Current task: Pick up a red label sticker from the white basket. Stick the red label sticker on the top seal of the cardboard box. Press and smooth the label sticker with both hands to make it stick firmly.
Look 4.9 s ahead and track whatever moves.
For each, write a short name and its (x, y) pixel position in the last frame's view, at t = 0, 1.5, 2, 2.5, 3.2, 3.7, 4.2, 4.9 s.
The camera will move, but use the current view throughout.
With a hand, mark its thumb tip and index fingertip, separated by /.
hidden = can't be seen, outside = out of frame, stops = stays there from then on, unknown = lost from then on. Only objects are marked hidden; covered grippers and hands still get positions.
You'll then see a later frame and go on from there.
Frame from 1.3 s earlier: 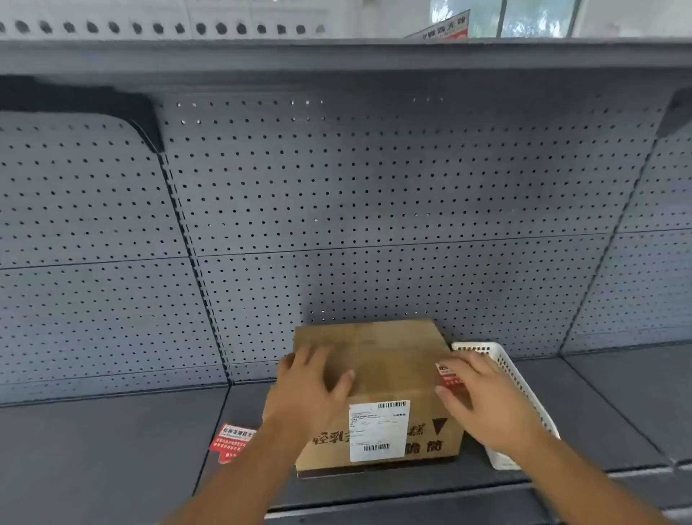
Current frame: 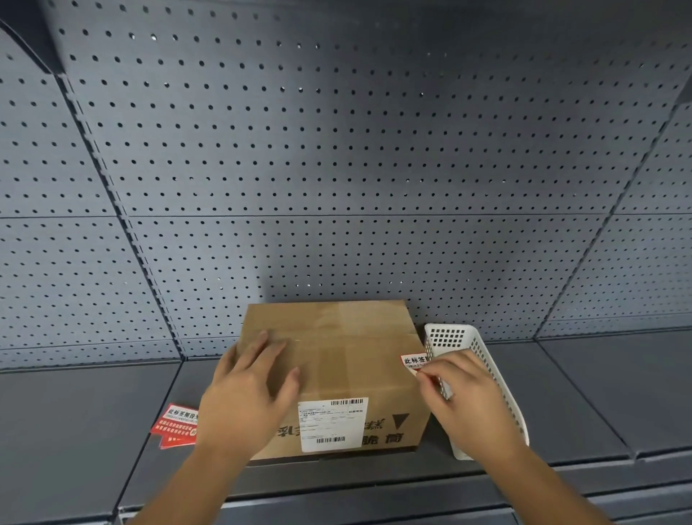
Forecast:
red and white label sticker: (417, 364) (472, 349) (390, 314) (349, 305) (334, 320) (333, 334) stops
left hand: (298, 371)/(286, 343) (299, 370)/(284, 346) (333, 321)/(341, 332) (333, 303)/(336, 312) (311, 304)/(303, 329) (310, 323)/(292, 344) (310, 330)/(295, 336) (299, 327)/(313, 333)
right hand: (423, 381)/(422, 378) (488, 348)/(484, 349) (401, 319)/(400, 327) (355, 310)/(355, 309) (350, 310)/(363, 333) (348, 320)/(364, 341) (345, 326)/(359, 325) (355, 335)/(354, 333)

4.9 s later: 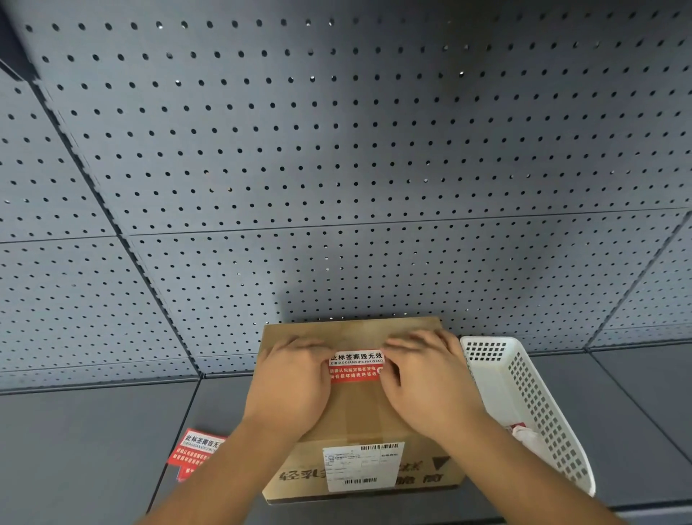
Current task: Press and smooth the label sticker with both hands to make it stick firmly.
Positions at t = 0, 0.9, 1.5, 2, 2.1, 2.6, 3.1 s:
left hand: (321, 357)/(337, 360) (355, 455)/(336, 364) (350, 453)/(343, 380) (347, 452)/(327, 381) (348, 452)/(326, 382) (345, 406)/(331, 378) (369, 437)/(344, 395)
right hand: (386, 365)/(383, 359) (387, 400)/(373, 358) (378, 410)/(369, 364) (394, 400)/(387, 378) (394, 401)/(388, 378) (392, 415)/(387, 373) (413, 426)/(404, 371)

